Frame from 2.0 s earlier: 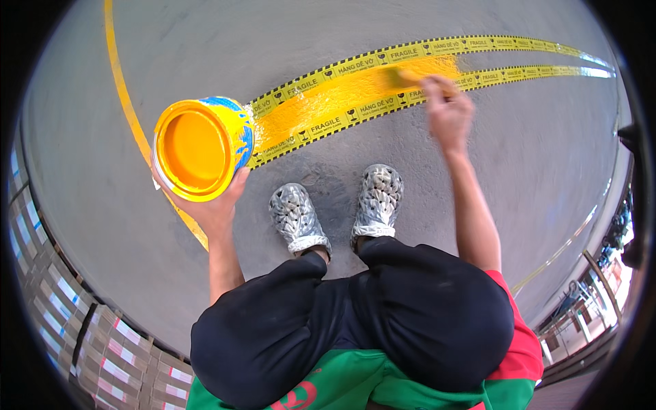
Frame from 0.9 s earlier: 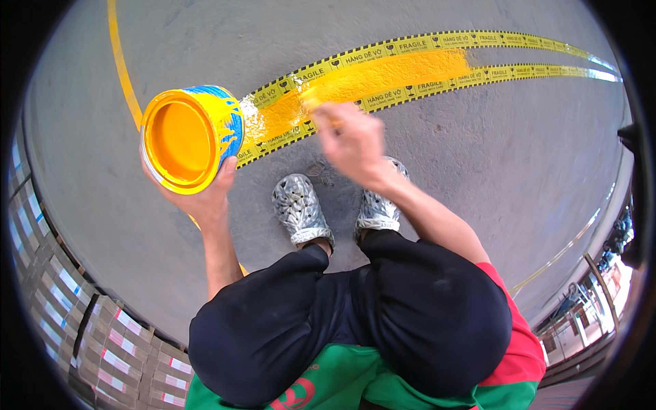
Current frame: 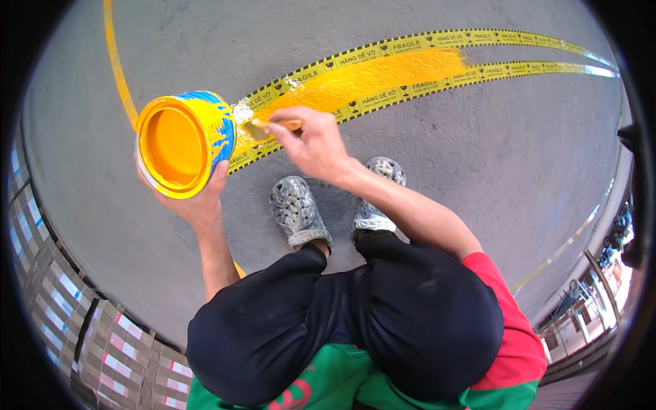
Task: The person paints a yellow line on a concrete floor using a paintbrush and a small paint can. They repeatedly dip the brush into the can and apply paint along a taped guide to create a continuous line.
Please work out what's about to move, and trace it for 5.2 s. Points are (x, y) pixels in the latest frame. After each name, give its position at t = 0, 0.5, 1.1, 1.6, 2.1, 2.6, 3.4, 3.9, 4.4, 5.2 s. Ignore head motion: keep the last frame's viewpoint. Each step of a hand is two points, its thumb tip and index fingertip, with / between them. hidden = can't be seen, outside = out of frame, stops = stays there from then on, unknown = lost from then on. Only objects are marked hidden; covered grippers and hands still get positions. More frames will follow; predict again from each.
yellow and blue paint can: (184, 143) (178, 144) (167, 155) (197, 89) (278, 38) (459, 29) (489, 52) stops
wooden-handled paintbrush: (269, 126) (383, 74) (463, 70) (380, 81) (482, 56) (573, 48) (570, 74) (610, 102) (601, 95) (519, 74)
left hand: (222, 158)/(144, 142) (221, 158)/(139, 143) (206, 164)/(131, 158) (242, 107)/(149, 84) (320, 74)/(214, 15) (475, 79)/outside (493, 84)/(479, 13) (495, 85)/(486, 18) (497, 84)/(486, 14) (494, 84)/(481, 17)
right hand: (275, 126)/(272, 119) (381, 87)/(376, 74) (468, 70)/(468, 67) (392, 80)/(391, 74) (478, 62)/(476, 55) (605, 70)/(598, 56) (600, 89)/(598, 80) unknown

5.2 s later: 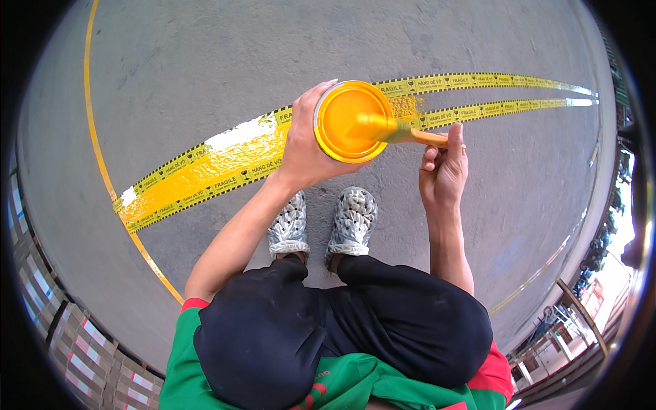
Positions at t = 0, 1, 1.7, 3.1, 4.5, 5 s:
yellow and blue paint can: (353, 122) (341, 118) (268, 132) (227, 126) (251, 77) (271, 52)
wooden-handled paintbrush: (410, 133) (421, 135) (440, 108) (415, 105) (504, 108) (484, 99)
left hand: (366, 152)/(336, 85) (354, 149)/(322, 83) (296, 164)/(233, 103) (260, 154)/(185, 105) (279, 104)/(211, 55) (302, 99)/(223, 29)
right hand: (463, 130)/(444, 132) (459, 149)/(452, 134) (443, 116)/(445, 113) (405, 120)/(404, 114) (505, 106)/(505, 103) (488, 100)/(485, 99)

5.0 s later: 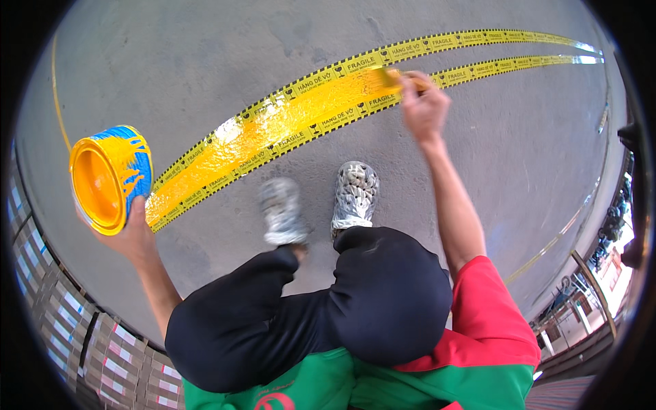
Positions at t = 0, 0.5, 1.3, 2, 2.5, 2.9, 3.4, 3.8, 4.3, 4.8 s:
yellow and blue paint can: (111, 177) (192, 119) (214, 128) (219, 125) (219, 126) (217, 125) stops
wooden-handled paintbrush: (398, 78) (306, 125) (395, 84) (417, 75) (350, 108) (409, 91) (381, 101) (454, 68) (401, 80) (310, 124)
left hand: (138, 193)/(86, 183) (227, 148)/(143, 113) (257, 158)/(161, 114) stops
right hand: (403, 78)/(401, 77) (316, 120)/(318, 118) (404, 85)/(402, 81) (423, 74)/(421, 72) (363, 105)/(360, 104) (419, 91)/(418, 92) (393, 94)/(390, 96) (460, 61)/(460, 62) (418, 73)/(411, 79) (317, 124)/(316, 116)

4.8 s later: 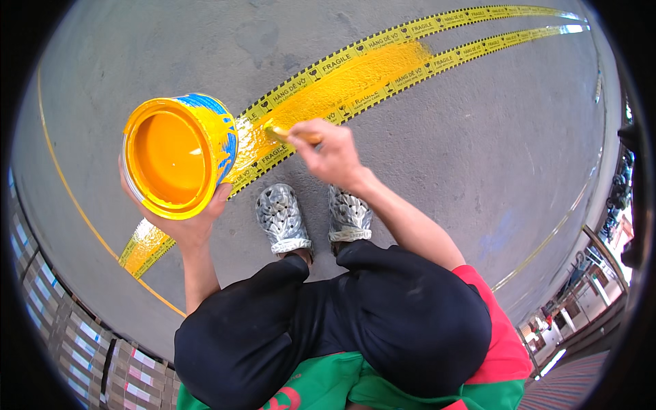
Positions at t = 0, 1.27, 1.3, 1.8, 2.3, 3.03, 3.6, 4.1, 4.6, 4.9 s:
yellow and blue paint can: (178, 156) (177, 154) (176, 153) (174, 153) (171, 153) (158, 157) (151, 170) (184, 146) (183, 151) (191, 150)
wooden-handled paintbrush: (289, 136) (411, 74) (421, 72) (411, 74) (415, 72) (418, 69) (319, 98) (327, 111) (434, 61) (323, 114)
right hand: (296, 135)/(295, 127) (406, 89)/(403, 83) (419, 82)/(416, 75) (411, 81)/(410, 74) (417, 79)/(418, 73) (407, 69)/(406, 65) (326, 95)/(323, 93) (331, 128)/(327, 121) (433, 64)/(434, 60) (330, 117)/(331, 111)

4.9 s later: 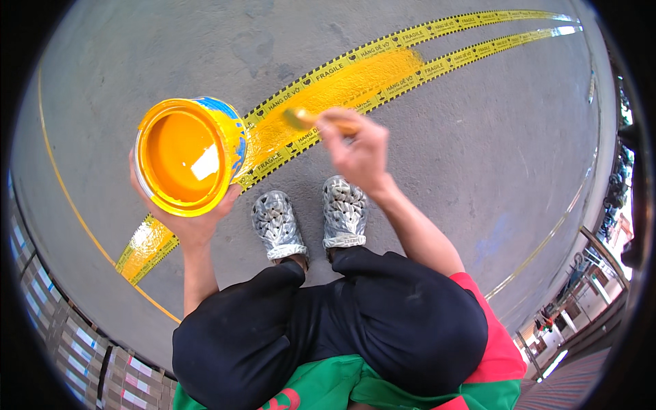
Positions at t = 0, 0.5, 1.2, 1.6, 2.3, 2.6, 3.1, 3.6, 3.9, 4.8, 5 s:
yellow and blue paint can: (190, 156) (257, 140) (276, 126) (277, 126) (232, 137) (212, 141) (196, 141) (182, 140) stops
wooden-handled paintbrush: (316, 122) (328, 137) (369, 99) (367, 105) (405, 86) (415, 82) (307, 128) (310, 113) (282, 138) (434, 65) (400, 66)
left hand: (236, 180)/(138, 146) (296, 176)/(213, 109) (307, 155)/(233, 93) (309, 155)/(236, 94) (273, 162)/(193, 118) (255, 161)/(171, 126) (237, 159)/(154, 133) (226, 156)/(139, 135) (228, 158)/(136, 138) (218, 163)/(134, 142) (223, 159)/(138, 137)
right hand: (322, 125)/(324, 119) (379, 129)/(373, 108) (418, 82)/(401, 77) (428, 76)/(396, 89) (441, 79)/(429, 86) (427, 78)/(428, 78) (315, 123)/(315, 120) (304, 134)/(301, 129) (281, 133)/(284, 134) (435, 60)/(434, 60) (392, 73)/(393, 72)

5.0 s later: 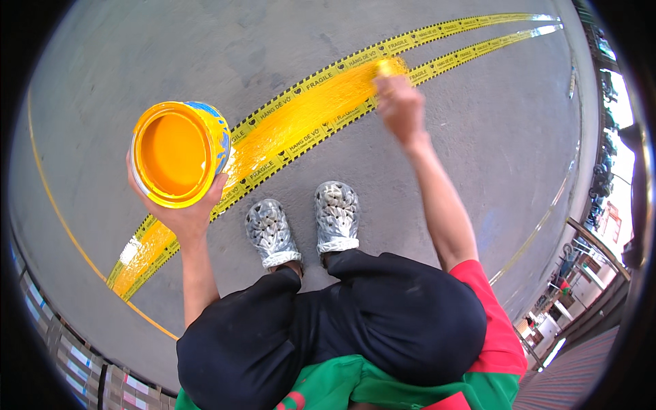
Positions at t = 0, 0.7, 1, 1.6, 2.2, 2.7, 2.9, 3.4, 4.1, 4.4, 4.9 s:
yellow and blue paint can: (179, 154) (245, 118) (283, 86) outside (428, 52) (443, 65) (442, 64) (430, 51) (427, 48) (426, 52) (412, 59)
wooden-handled paintbrush: (386, 74) (455, 36) (405, 3) hidden (476, 46) (481, 46) (477, 46) (485, 61) (519, 66) (467, 57) (446, 63)
left hand: (221, 168)/(135, 146) (286, 155)/(201, 87) (322, 133)/(234, 44) (432, 56)/outside (437, 89)/(412, 14) (447, 95)/(434, 28) (447, 94)/(432, 27) (441, 84)/(413, 15) (437, 84)/(408, 12) (437, 83)/(406, 17) (427, 86)/(395, 30)
right hand: (379, 81)/(380, 80) (486, 43)/(477, 40) outside unknown

